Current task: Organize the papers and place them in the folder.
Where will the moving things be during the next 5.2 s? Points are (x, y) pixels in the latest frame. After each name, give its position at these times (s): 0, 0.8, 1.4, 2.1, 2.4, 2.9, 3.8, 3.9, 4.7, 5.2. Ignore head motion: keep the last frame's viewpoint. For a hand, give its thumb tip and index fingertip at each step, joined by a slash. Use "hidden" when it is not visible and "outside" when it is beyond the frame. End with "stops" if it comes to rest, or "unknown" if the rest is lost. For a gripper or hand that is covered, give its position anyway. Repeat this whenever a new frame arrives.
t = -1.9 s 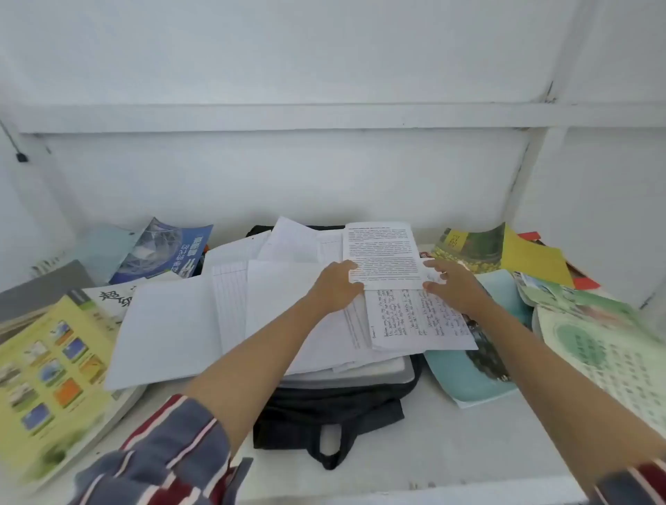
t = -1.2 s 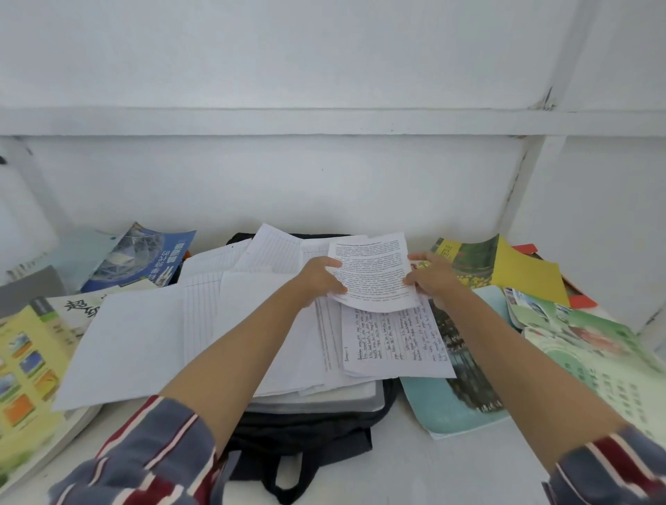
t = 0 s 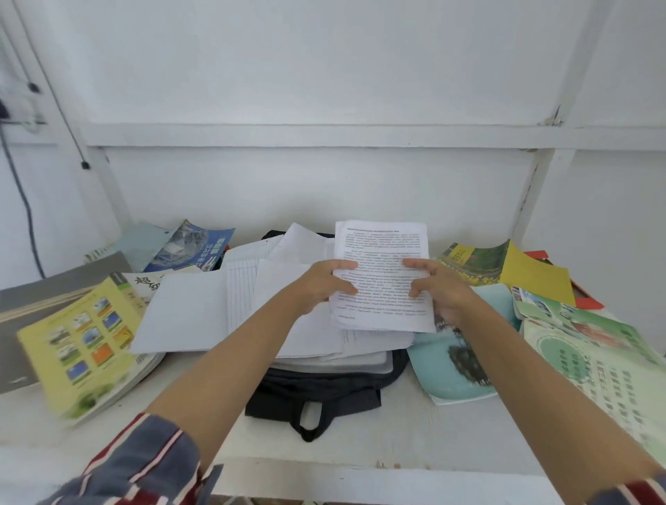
stack of papers with printed top sheet: (382, 276) (299, 306) (294, 293) (264, 302) (266, 305) (344, 294) (367, 312) (367, 303) (353, 260) (359, 270)
left hand: (354, 297)/(357, 271) (274, 326)/(279, 299) (270, 310)/(276, 277) (242, 319)/(239, 290) (237, 315)/(222, 281) (312, 301)/(312, 270) (344, 315)/(337, 286) (345, 311)/(342, 287) (339, 258)/(335, 241) (351, 263)/(344, 248)
right hand: (410, 297)/(400, 265) (327, 324)/(320, 294) (316, 307)/(315, 280) (287, 303)/(281, 278) (287, 300)/(280, 271) (364, 291)/(356, 265) (387, 308)/(379, 286) (383, 299)/(377, 278) (365, 256)/(363, 234) (369, 267)/(369, 248)

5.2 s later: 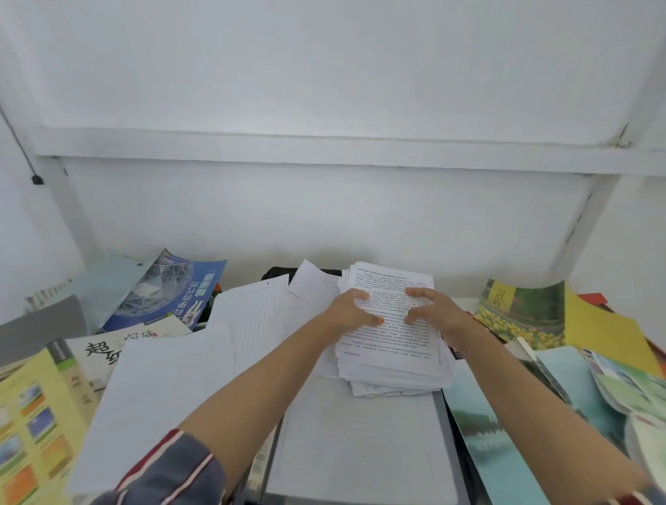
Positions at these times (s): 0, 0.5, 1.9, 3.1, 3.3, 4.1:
stack of papers with printed top sheet: (391, 326) (401, 327) (332, 330) (190, 409) (195, 408) (195, 404)
left hand: (383, 320)/(370, 295) (375, 317)/(374, 293) (307, 307)/(325, 282) (137, 393)/(150, 349) (137, 386)/(153, 347) (152, 391)/(170, 341)
right hand: (404, 323)/(401, 295) (419, 323)/(414, 294) (357, 323)/(362, 296) (217, 382)/(207, 352) (217, 383)/(206, 354) (223, 384)/(217, 352)

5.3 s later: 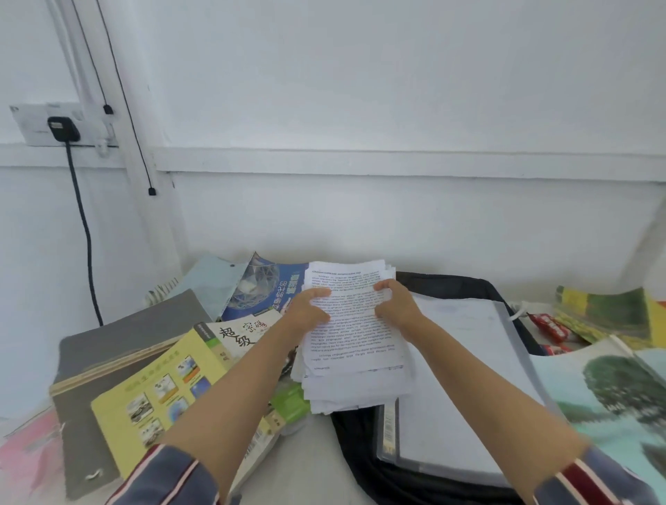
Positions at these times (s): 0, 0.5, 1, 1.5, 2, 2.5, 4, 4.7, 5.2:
stack of papers with printed top sheet: (352, 331) (351, 338) (369, 313) (465, 263) (478, 291) (474, 286) (566, 337) (635, 340) (537, 319)
folder with translucent cover: (458, 380) (458, 380) (458, 380) (458, 380) (458, 380) (458, 380) (458, 380) (462, 379) (402, 361)
left hand: (325, 320)/(332, 295) (327, 329)/(331, 304) (343, 296)/(350, 264) (429, 262)/(445, 243) (444, 298)/(458, 280) (440, 294)/(457, 276) (518, 324)/(512, 307) (527, 360)/(544, 349) (318, 289)/(345, 268)
right hand: (384, 311)/(374, 290) (380, 317)/(362, 298) (392, 299)/(385, 276) (486, 268)/(489, 243) (495, 298)/(498, 278) (491, 295)/(498, 267) (590, 341)/(575, 299) outside/(648, 299) (563, 322)/(547, 279)

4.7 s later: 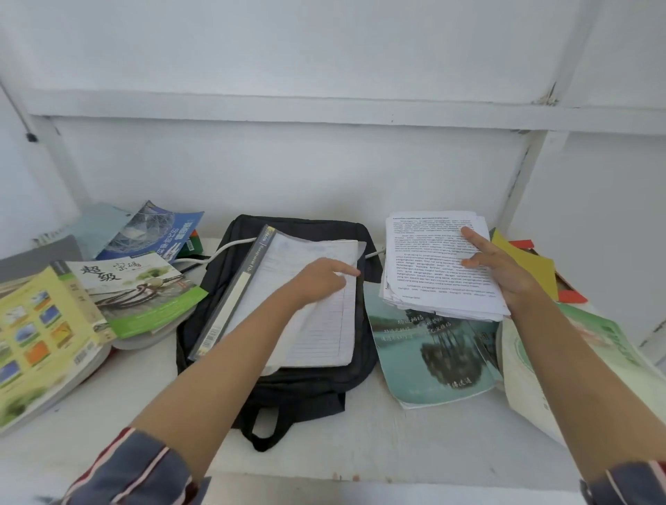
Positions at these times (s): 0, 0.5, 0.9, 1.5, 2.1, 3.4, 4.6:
stack of papers with printed top sheet: (440, 264) (361, 249) (271, 265) (261, 285) stops
folder with translucent cover: (286, 300) (245, 288) (229, 292) (229, 295) (231, 298) (229, 299) (222, 296)
left hand: (337, 281)/(359, 273) (125, 218)/(162, 201) (87, 245)/(108, 235) (190, 278)/(193, 247) (193, 305)/(205, 265) (209, 306)/(197, 255) (187, 282)/(184, 281)
right hand: (459, 263)/(455, 230) (376, 250)/(373, 214) (286, 266)/(284, 233) (273, 286)/(272, 259) stops

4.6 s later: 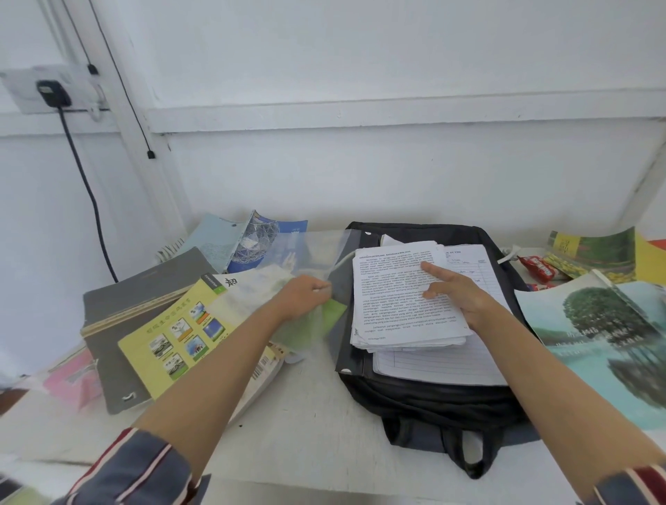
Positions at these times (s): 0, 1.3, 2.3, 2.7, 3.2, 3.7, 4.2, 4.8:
stack of papers with printed top sheet: (405, 295) (329, 293) (291, 289) (288, 290) (288, 279) (368, 281) (458, 314) (465, 316)
folder with translucent cover: (352, 306) (367, 305) (362, 302) (362, 302) (359, 299) (387, 299) (450, 305) (444, 312)
left hand: (332, 293)/(330, 292) (272, 263)/(252, 246) (267, 266)/(249, 244) (268, 266)/(248, 240) (275, 260)/(274, 224) (412, 239)/(390, 177) (494, 267)/(462, 239) (394, 287)/(374, 274)
right hand: (423, 298)/(414, 266) (355, 292)/(369, 264) (330, 261)/(323, 265) (327, 262)/(352, 260) (331, 266)/(358, 256) (413, 211)/(383, 225) (497, 259)/(479, 283) (483, 290)/(495, 270)

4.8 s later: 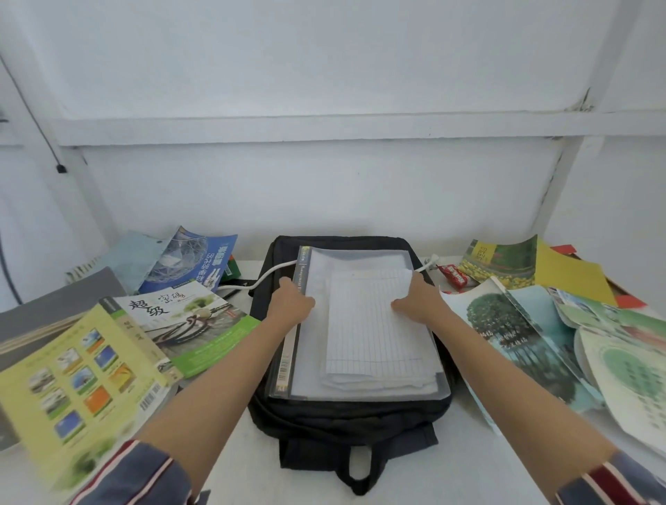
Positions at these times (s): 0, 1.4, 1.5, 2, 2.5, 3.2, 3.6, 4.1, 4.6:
stack of papers with printed top sheet: (375, 327) (371, 273) (392, 269) (573, 296) (591, 320) (575, 325) (577, 327) (580, 327) (587, 328)
folder with translucent cover: (359, 324) (354, 260) (375, 255) (546, 286) (567, 316) (554, 323) (553, 323) (555, 324) (559, 325)
left hand: (310, 301)/(293, 289) (327, 240)/(315, 212) (339, 232)/(332, 204) (484, 261)/(460, 209) (505, 295)/(500, 270) (499, 299)/(484, 279) (497, 300)/(482, 281) (499, 299)/(484, 279) (490, 289)/(473, 270)
right hand: (394, 301)/(408, 281) (390, 267)/(410, 246) (412, 263)/(435, 241) (603, 283)/(600, 255) (608, 304)/(597, 284) (587, 317)/(576, 299) (588, 315)/(578, 298) (587, 315)/(580, 296) (582, 318)/(574, 296)

